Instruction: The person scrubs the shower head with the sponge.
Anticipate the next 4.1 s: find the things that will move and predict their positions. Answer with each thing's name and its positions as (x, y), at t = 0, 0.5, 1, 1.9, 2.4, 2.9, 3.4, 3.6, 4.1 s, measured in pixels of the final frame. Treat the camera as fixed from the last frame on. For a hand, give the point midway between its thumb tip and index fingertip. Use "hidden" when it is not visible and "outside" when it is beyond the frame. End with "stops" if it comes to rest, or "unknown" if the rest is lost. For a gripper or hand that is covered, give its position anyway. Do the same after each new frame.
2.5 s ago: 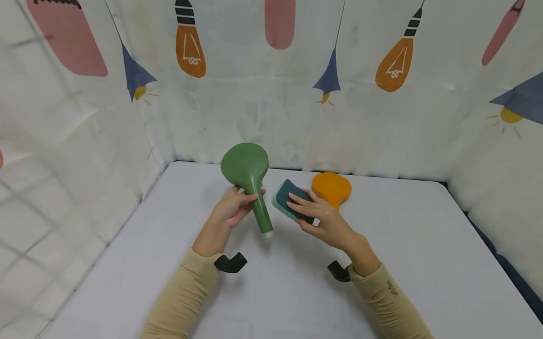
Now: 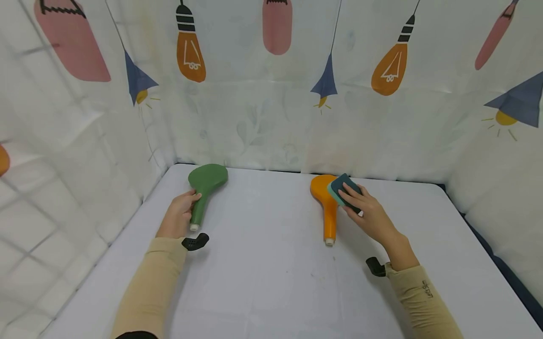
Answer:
teal scrub sponge: (345, 191) (350, 190) (358, 191) (369, 190) (368, 189) (371, 189) (369, 187) (367, 186) (361, 186)
left hand: (186, 193) (183, 195) (182, 195) (224, 176) (286, 196) (309, 207) (314, 208) (311, 206) (305, 209)
right hand: (336, 202) (340, 200) (348, 198) (357, 196) (358, 192) (362, 192) (359, 190) (358, 190) (352, 190)

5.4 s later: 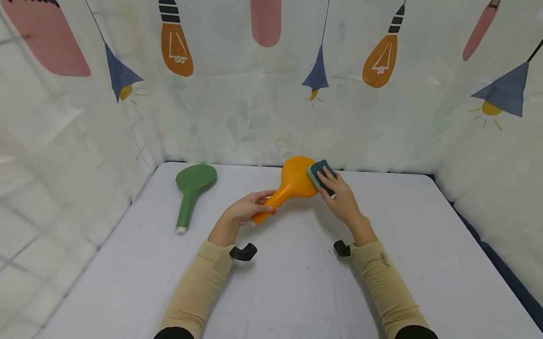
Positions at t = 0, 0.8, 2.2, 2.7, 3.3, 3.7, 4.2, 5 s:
orange shower head: (293, 185) (286, 183) (287, 178) (282, 184) (288, 177) (282, 184) (282, 175) (285, 175)
teal scrub sponge: (322, 176) (305, 173) (321, 164) (295, 170) (320, 159) (299, 171) (305, 165) (310, 171)
left hand: (267, 201) (263, 198) (261, 193) (263, 194) (263, 193) (265, 195) (259, 190) (260, 191)
right hand: (311, 182) (295, 184) (310, 170) (284, 182) (310, 164) (290, 183) (294, 175) (299, 183)

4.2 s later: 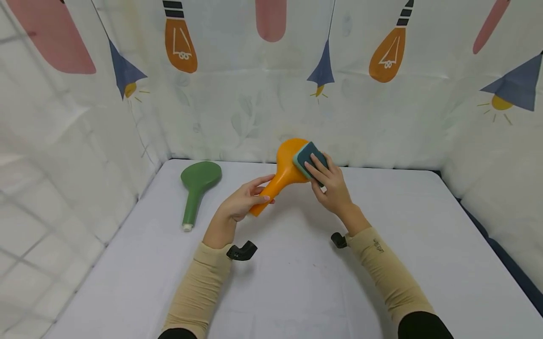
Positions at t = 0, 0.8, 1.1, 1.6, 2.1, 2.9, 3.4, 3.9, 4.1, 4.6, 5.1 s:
orange shower head: (288, 172) (291, 172) (289, 165) (294, 174) (288, 184) (294, 177) (291, 184) (299, 178) (297, 180) (296, 187) (298, 174)
teal scrub sponge: (311, 162) (316, 168) (303, 178) (326, 161) (299, 170) (316, 166) (302, 166) (329, 155) (314, 156) (299, 155) (331, 154)
left hand: (265, 187) (266, 188) (266, 187) (270, 190) (271, 192) (272, 192) (273, 193) (274, 194) (274, 194) (278, 197) (272, 191)
right hand: (300, 172) (305, 181) (295, 193) (317, 170) (291, 181) (305, 176) (293, 178) (318, 157) (302, 162) (286, 163) (322, 158)

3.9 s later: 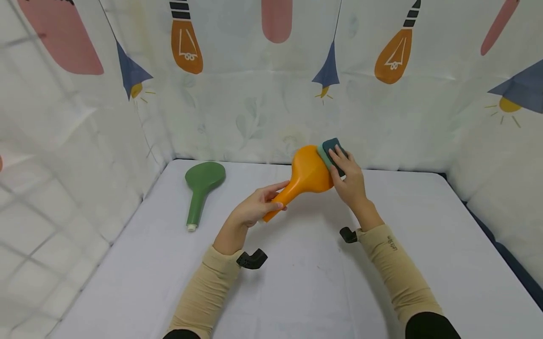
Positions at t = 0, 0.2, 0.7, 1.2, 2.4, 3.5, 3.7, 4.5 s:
orange shower head: (304, 179) (302, 181) (300, 188) (303, 174) (297, 166) (301, 168) (308, 173) (306, 189)
teal scrub sponge: (334, 156) (319, 157) (304, 156) (336, 155) (336, 162) (343, 159) (350, 159) (313, 169)
right hand: (323, 158) (307, 163) (291, 164) (327, 159) (325, 173) (337, 168) (347, 164) (303, 183)

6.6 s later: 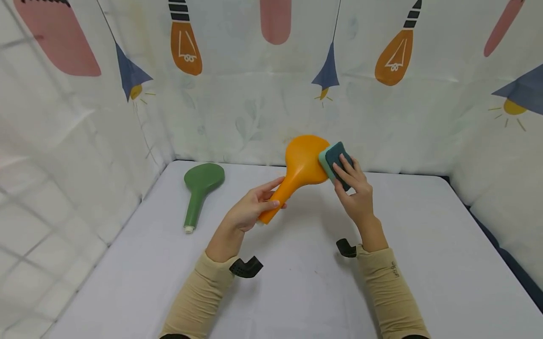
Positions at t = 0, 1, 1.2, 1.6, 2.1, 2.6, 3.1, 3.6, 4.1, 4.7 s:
orange shower head: (299, 170) (312, 186) (304, 194) (311, 194) (311, 195) (323, 194) (306, 200) (324, 187) (314, 174) (304, 173)
teal scrub sponge: (336, 164) (338, 164) (315, 172) (324, 165) (321, 165) (351, 162) (313, 171) (362, 162) (356, 164) (345, 162)
left hand: (274, 191) (286, 203) (288, 205) (290, 207) (291, 208) (291, 211) (289, 210) (290, 207) (284, 197) (281, 194)
right hand: (327, 174) (326, 171) (302, 182) (312, 178) (308, 180) (339, 167) (302, 186) (356, 162) (354, 163) (335, 170)

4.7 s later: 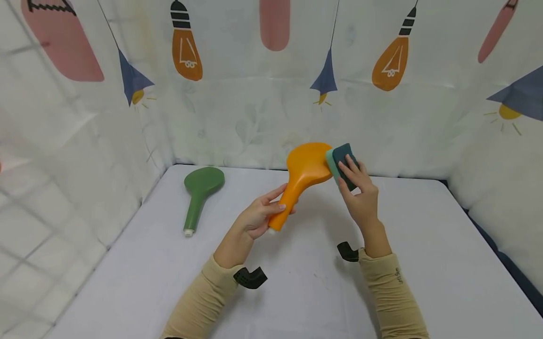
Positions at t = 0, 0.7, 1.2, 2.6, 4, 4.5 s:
orange shower head: (302, 176) (309, 186) (320, 192) (308, 160) (317, 191) (308, 183)
teal scrub sponge: (343, 165) (327, 169) (347, 166) (305, 179) (344, 166) (354, 166)
left hand: (280, 196) (289, 206) (294, 213) (276, 197) (291, 212) (281, 202)
right hand: (333, 173) (315, 182) (335, 169) (296, 194) (335, 175) (348, 170)

